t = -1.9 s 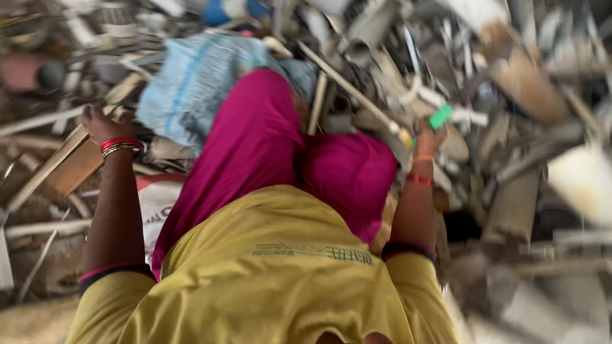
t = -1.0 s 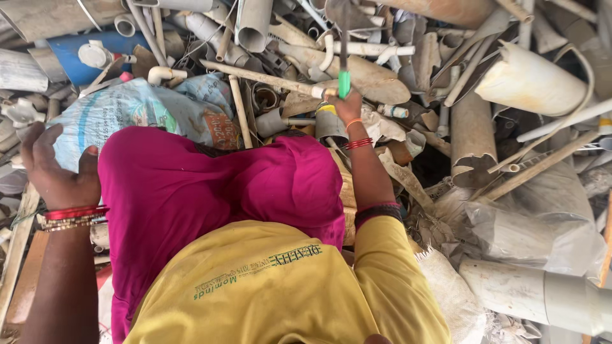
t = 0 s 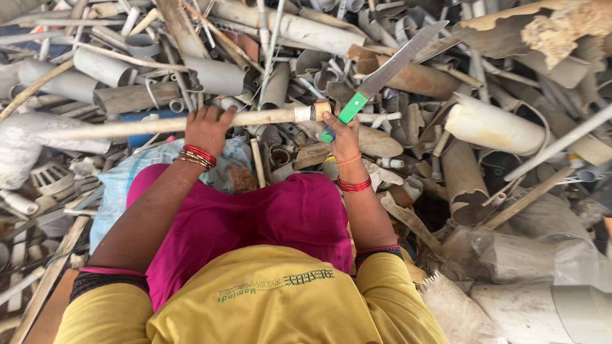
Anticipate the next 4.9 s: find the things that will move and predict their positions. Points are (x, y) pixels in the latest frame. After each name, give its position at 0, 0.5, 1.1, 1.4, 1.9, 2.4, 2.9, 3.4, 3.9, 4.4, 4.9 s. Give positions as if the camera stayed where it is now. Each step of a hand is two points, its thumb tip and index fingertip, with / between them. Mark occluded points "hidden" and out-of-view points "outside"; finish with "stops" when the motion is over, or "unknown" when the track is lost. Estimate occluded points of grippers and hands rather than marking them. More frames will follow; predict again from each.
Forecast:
green-handled knife: (381, 76) (360, 103) (372, 97) (373, 92) (328, 125) (310, 118) (306, 145) (306, 149) (304, 153) (291, 156) (303, 119)
long cream plastic pipe: (177, 124) (144, 100) (141, 131) (131, 134) outside (126, 119) (209, 135) (213, 137) (220, 138) (210, 128) (239, 111)
tan and white pipe fitting: (318, 112) (309, 126) (311, 124) (310, 124) (149, 131) outside (9, 154) (36, 149) (48, 139) (23, 108) (96, 128)
left hand: (220, 124)/(234, 108) (215, 111)/(221, 98) (222, 138)/(206, 117) (221, 140)/(203, 125) outside (37, 106)/(75, 120) (189, 142)/(178, 128) (202, 151)/(191, 132) (205, 152)/(196, 133) (187, 126)/(170, 124) (202, 134)/(188, 111)
right hand: (324, 115)/(337, 117) (317, 131)/(325, 128) (323, 118)/(324, 120) (322, 116)/(321, 118) (307, 136)/(301, 140) (289, 137)/(288, 134) (322, 124)/(307, 117) (325, 128)/(309, 123) (322, 132)/(304, 128) (306, 131)/(285, 127) (317, 98)/(295, 95)

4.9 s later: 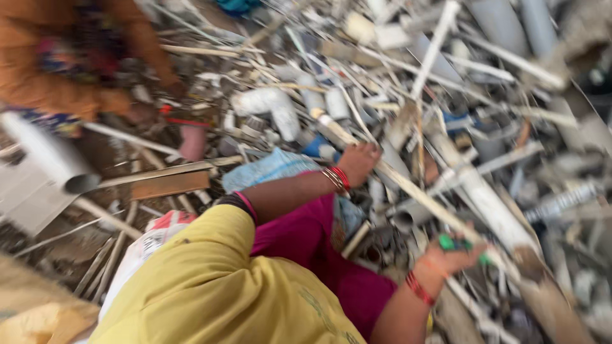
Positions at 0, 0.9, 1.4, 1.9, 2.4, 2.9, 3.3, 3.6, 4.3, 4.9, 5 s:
green-handled knife: (457, 245) (446, 212) (451, 221) (370, 206) (378, 212) stops
long cream plastic pipe: (406, 186) (317, 115) (326, 127) (313, 115) (358, 146) (356, 147) (375, 148) (374, 150) (387, 148) (365, 106) (351, 119)
tan and white pipe fitting: (318, 116) (420, 202) (426, 225) (396, 201) (355, 231) (349, 219) (347, 237) (342, 239) (355, 219) (399, 220) (417, 228)
left hand: (368, 176)/(377, 154) (326, 102)/(326, 121) (340, 115)/(335, 133) (322, 99)/(323, 110) (361, 108)/(366, 127) (381, 123)/(369, 133) (385, 128)/(375, 147) (397, 137)/(380, 146) (417, 161)/(401, 160) (387, 148)/(372, 103) (368, 163)/(376, 119)
right hand: (489, 244)/(470, 221) (408, 210)/(410, 204) (412, 209)/(415, 211) (372, 200)/(373, 201) (343, 229)/(344, 227) (335, 209)/(343, 211) (339, 234)/(341, 230) (329, 227)/(338, 230) (346, 204)/(357, 203) (393, 218)/(405, 217) (415, 229)/(424, 223)

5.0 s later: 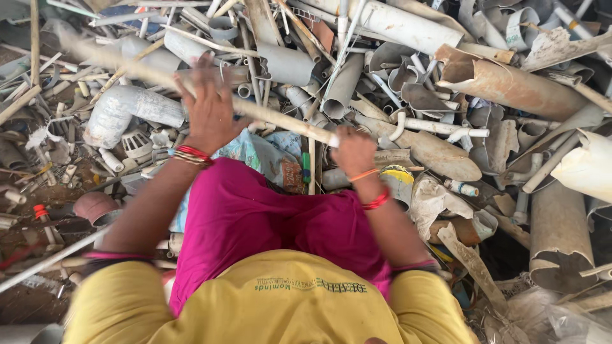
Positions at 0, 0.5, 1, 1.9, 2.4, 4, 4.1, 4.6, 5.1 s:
green-handled knife: (306, 151) (306, 151) (306, 151) (306, 151) (306, 151) (306, 151) (306, 151) (306, 151) (310, 137)
long cream plastic pipe: (206, 94) (256, 147) (236, 88) (179, 95) (185, 124) (226, 99) (239, 98) (238, 100) (251, 95)
tan and white pipe fitting: (338, 141) (367, 140) (368, 133) (403, 134) (325, 132) hidden hidden hidden hidden
left hand: (254, 122)/(224, 77) (269, 160)/(263, 153) (266, 102)/(260, 93) (231, 106)/(224, 95) (203, 138)/(177, 123) (190, 98)/(163, 99) (239, 90)/(222, 87) (249, 95)/(221, 86) (233, 85)/(223, 86)
right hand: (336, 143)/(339, 133) (361, 131)/(365, 133) (360, 155)/(367, 145) (388, 154)/(394, 144) (311, 144)/(312, 127) (326, 128)/(335, 121) (326, 146)/(330, 138) (297, 169)/(302, 164) (301, 160)/(308, 153)

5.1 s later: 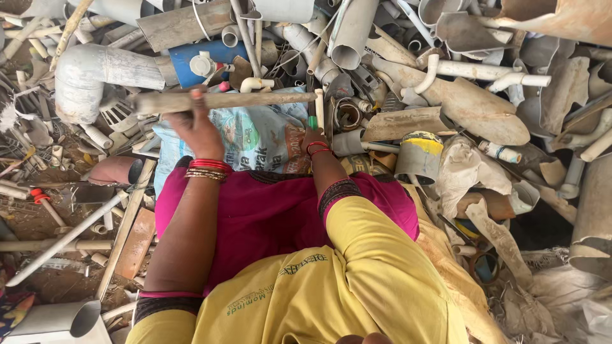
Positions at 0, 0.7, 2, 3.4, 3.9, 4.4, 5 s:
green-handled knife: (312, 110) (302, 104) (221, 108) (281, 134) (263, 119) (290, 139) (251, 119)
long cream plastic pipe: (222, 99) (218, 102) (234, 106) (239, 109) (246, 108) (235, 113) (240, 105)
left hand: (194, 94)/(183, 92) (173, 86)/(147, 94) (182, 91)/(151, 90) (186, 83)/(159, 78) (195, 87)/(167, 76) (194, 84)/(164, 89) (193, 89)/(169, 86)
right hand: (304, 138)/(310, 126) (293, 134)/(313, 120) (257, 148)/(259, 140) (272, 141)/(272, 131) (278, 143)/(280, 135) (278, 146)/(276, 138) (271, 148)/(268, 138)

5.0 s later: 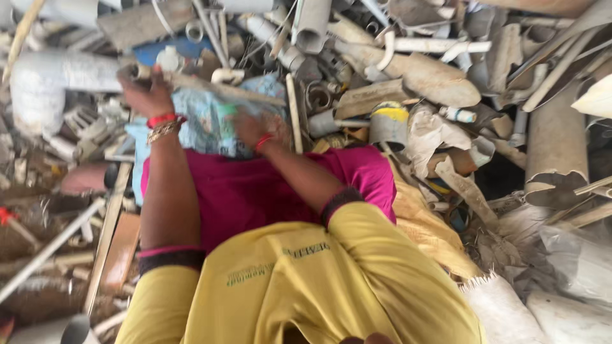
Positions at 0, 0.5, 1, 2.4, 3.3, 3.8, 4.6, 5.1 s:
green-handled knife: (220, 101) (246, 112) (196, 87) (224, 103) (260, 115) (230, 103) (195, 80) (250, 112)
long cream plastic pipe: (206, 86) (214, 88) (215, 92) (220, 87) (215, 93) (222, 90) (229, 84) (220, 88)
left hand: (156, 74)/(132, 73) (164, 76)/(139, 64) (148, 67)/(133, 81) (165, 64)/(140, 65) (155, 67)/(137, 72) (164, 71)/(150, 80) (179, 67)/(172, 61) (173, 64)/(160, 72)
right hand: (244, 128)/(240, 120) (242, 122)/(240, 117) (236, 132)/(228, 125) (234, 118)/(236, 115) (247, 129)/(242, 121) (248, 124)/(247, 125) (227, 120)/(231, 109) (238, 120)/(246, 106)

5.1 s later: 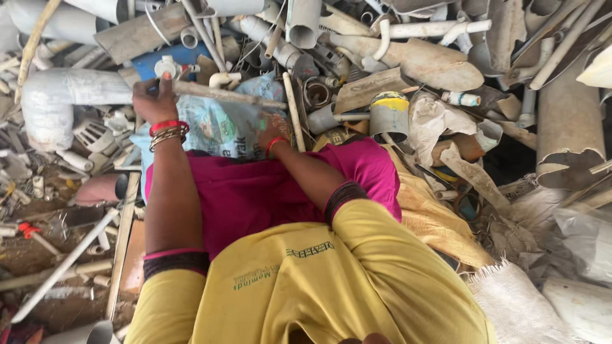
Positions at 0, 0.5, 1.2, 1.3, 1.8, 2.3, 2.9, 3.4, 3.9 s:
green-handled knife: (251, 117) (228, 116) (266, 115) (221, 110) (248, 122) (256, 116) (212, 123) (243, 122) (256, 122)
long cream plastic pipe: (220, 95) (224, 99) (222, 93) (223, 97) (221, 99) (204, 95) (185, 104) (173, 102) (182, 104)
left hand: (172, 74)/(161, 82) (166, 79)/(152, 84) (155, 70)/(144, 85) (155, 69)/(143, 88) (148, 73)/(140, 88) (127, 78)/(113, 86) (82, 101)/(91, 122) (73, 97)/(77, 91) (92, 90)/(89, 98)
right hand: (240, 125)/(247, 110) (238, 134)/(239, 121) (255, 129)/(256, 126) (239, 133)/(239, 131) (253, 137)/(252, 134) (254, 135)/(253, 132) (235, 146)/(233, 141) (245, 137)/(245, 131) (248, 141)/(249, 134)

